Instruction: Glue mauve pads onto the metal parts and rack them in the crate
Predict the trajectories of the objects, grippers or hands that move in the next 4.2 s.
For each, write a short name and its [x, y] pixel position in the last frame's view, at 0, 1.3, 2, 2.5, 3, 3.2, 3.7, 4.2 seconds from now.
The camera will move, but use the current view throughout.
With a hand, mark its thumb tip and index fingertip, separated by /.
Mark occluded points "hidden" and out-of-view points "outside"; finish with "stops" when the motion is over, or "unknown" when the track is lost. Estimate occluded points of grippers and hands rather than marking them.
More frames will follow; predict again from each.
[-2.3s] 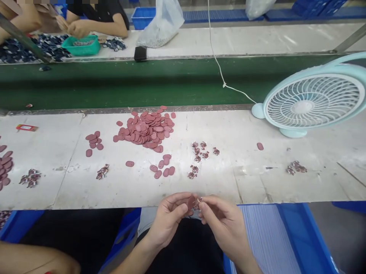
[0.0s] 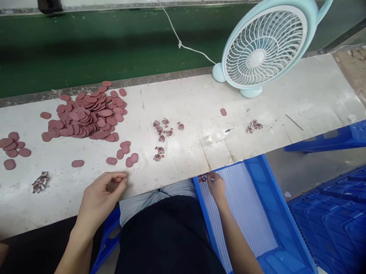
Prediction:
clear glue bottle: [214, 137] [214, 137] [192, 175] [187, 185] [193, 186] [195, 187] [208, 146] [207, 142]
mauve oval pad: [118, 179] [135, 186] [158, 187] [156, 187] [156, 188] [157, 188] [150, 187] [136, 182]
left hand: [127, 180]/[125, 176] [127, 191]/[129, 179] [152, 190]/[159, 178] [151, 193]/[156, 178] [151, 192]/[158, 178] [151, 192]/[158, 179] [146, 191]/[151, 178] [130, 186]/[134, 175]
right hand: [207, 174]/[209, 173] [242, 146]/[213, 140] [179, 174]/[181, 167] [166, 186]/[171, 183] [170, 187]/[177, 180] [174, 188]/[182, 177] [210, 138]/[197, 136] [159, 156]/[156, 150]

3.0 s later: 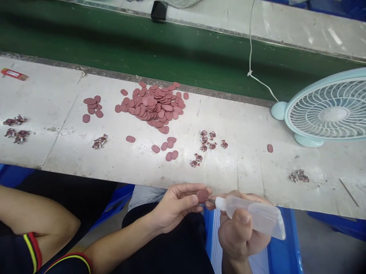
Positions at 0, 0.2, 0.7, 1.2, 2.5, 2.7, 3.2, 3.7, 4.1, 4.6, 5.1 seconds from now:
clear glue bottle: [252, 215] [253, 216] [255, 177] [251, 172] stops
mauve oval pad: [202, 196] [202, 195] [196, 191] [178, 179] [194, 191] [194, 190] [196, 187] [247, 207] [237, 206] [232, 204] hidden
small metal part: [198, 158] [198, 158] [198, 158] [199, 158] [197, 189] [197, 187] [199, 183] [253, 208] [238, 207] [233, 204] hidden
mauve oval pad: [174, 155] [174, 155] [174, 155] [174, 155] [174, 155] [174, 155] [174, 155] [177, 156] [180, 157] [181, 179] [182, 178]
left hand: [199, 197]/[205, 186] [199, 197]/[204, 187] [193, 194]/[198, 184] [176, 181]/[180, 173] [191, 196]/[191, 197] [192, 194]/[192, 196] [192, 191]/[194, 192] [174, 162]/[178, 159] [182, 163]/[189, 157] [183, 181]/[188, 173] [181, 177]/[187, 172]
right hand: [233, 205]/[238, 201] [235, 208]/[246, 201] [262, 171]/[252, 164] [204, 165]/[201, 157] [198, 196]/[198, 191] [197, 194]/[198, 188] [199, 189]/[199, 185] [256, 212]/[258, 207] [240, 206]/[239, 206] [232, 199]/[232, 199] [293, 215]/[270, 208]

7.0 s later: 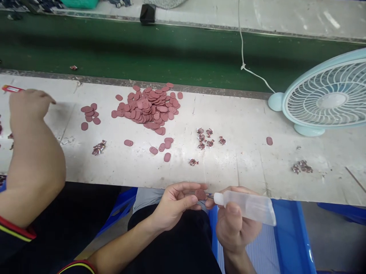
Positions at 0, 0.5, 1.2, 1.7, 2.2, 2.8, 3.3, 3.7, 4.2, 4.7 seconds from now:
clear glue bottle: [246, 205] [239, 204] [243, 206] [243, 202] [259, 167] stops
mauve oval pad: [201, 194] [199, 194] [197, 194] [197, 193] [189, 189] [178, 185] [193, 189] [193, 188] [194, 189] [197, 187]
small metal part: [222, 141] [222, 141] [222, 141] [222, 141] [222, 141] [227, 149] [199, 188] [199, 186] [199, 186] [201, 184]
left hand: [199, 198]/[202, 187] [198, 200]/[200, 188] [197, 199]/[199, 187] [196, 199]/[197, 188] [188, 195]/[189, 185] [176, 187]/[179, 180] [191, 194]/[191, 184] [192, 194]/[190, 190] [192, 195]/[192, 196] [194, 193]/[195, 192]
right hand: [228, 202]/[234, 191] [220, 199]/[228, 188] [227, 202]/[229, 190] [231, 200]/[230, 188] [270, 166]/[248, 166] [223, 146]/[222, 145] [201, 198]/[202, 188] [201, 194]/[202, 181] [199, 195]/[197, 185] [201, 191]/[200, 182]

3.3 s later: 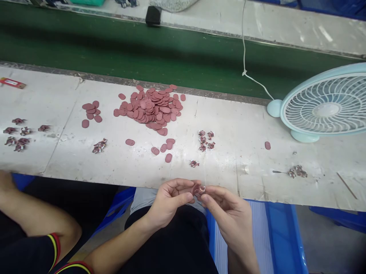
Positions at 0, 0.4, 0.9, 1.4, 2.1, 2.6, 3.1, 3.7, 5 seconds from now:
clear glue bottle: [257, 170] [257, 170] [257, 170] [257, 170] [257, 170] [257, 170] [257, 170] [258, 171] [248, 213]
mauve oval pad: [197, 190] [197, 189] [198, 190] [200, 188] [236, 212] [225, 204] [228, 202] hidden hidden
small metal part: [201, 190] [202, 188] [201, 188] [204, 186] [239, 213] [228, 206] [231, 203] hidden hidden
mauve oval pad: [169, 158] [169, 158] [169, 158] [169, 158] [174, 161] [177, 172] [174, 173] [188, 187] [203, 197]
left hand: [193, 195]/[194, 185] [195, 195]/[193, 191] [195, 196]/[194, 197] [196, 194]/[197, 193] [172, 171]/[178, 166] [178, 177]/[185, 171] [172, 176]/[176, 169] [184, 187]/[189, 181] [201, 198]/[204, 187]
right hand: [203, 199]/[204, 189] [203, 195]/[205, 183] [202, 196]/[200, 186] [203, 192]/[202, 184] [238, 215]/[237, 212] [224, 203]/[225, 202] [231, 202]/[231, 204] [270, 171]/[257, 161] [235, 208]/[240, 196]

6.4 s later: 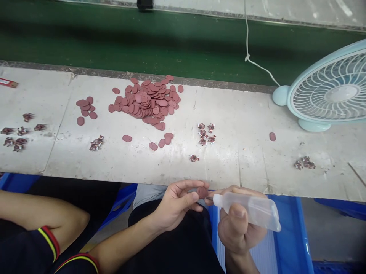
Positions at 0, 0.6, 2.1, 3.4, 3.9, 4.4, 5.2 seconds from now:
clear glue bottle: [248, 209] [246, 162] stops
mauve oval pad: [202, 193] [182, 179] [204, 192] [199, 190] [220, 187] [244, 206] [234, 200]
small metal part: [194, 158] [194, 158] [212, 191] [203, 187] [225, 187] [246, 206] [235, 201]
left hand: [200, 194]/[204, 185] [180, 181]/[183, 173] [191, 195]/[193, 182] [195, 196]/[196, 195] [177, 168]/[179, 160] [160, 152]/[159, 149] [161, 155]/[158, 147]
right hand: [232, 202]/[236, 189] [267, 172]/[245, 165] [211, 197]/[207, 185] [203, 195]/[203, 188] [228, 190]/[227, 185] [246, 207]/[246, 206] [231, 196]/[235, 194]

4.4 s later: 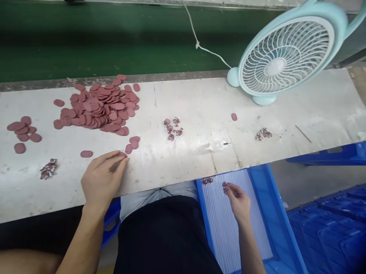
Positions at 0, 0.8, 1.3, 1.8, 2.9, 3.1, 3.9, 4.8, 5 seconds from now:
clear glue bottle: [214, 146] [214, 146] [214, 146] [214, 146] [200, 175] [196, 171] [208, 184] stops
mauve oval pad: [225, 185] [218, 182] [213, 183] [214, 182] hidden hidden hidden hidden hidden
small metal part: [226, 185] [220, 183] [214, 183] [215, 183] hidden hidden hidden hidden hidden
mauve oval pad: [122, 155] [122, 160] [123, 160] [119, 159] [160, 182] [160, 188] stops
left hand: [125, 160]/[124, 156] [126, 163]/[122, 155] [126, 163]/[122, 155] [122, 164]/[117, 156] [161, 180]/[164, 177] [165, 187]/[169, 180] [162, 189]/[166, 177] stops
right hand: [226, 186]/[227, 185] [215, 179]/[218, 177] [208, 180]/[211, 183] [211, 179]/[213, 181] [193, 172]/[180, 170] [186, 170]/[176, 169] [184, 184]/[188, 172] [184, 186]/[185, 175] [182, 187]/[185, 175]

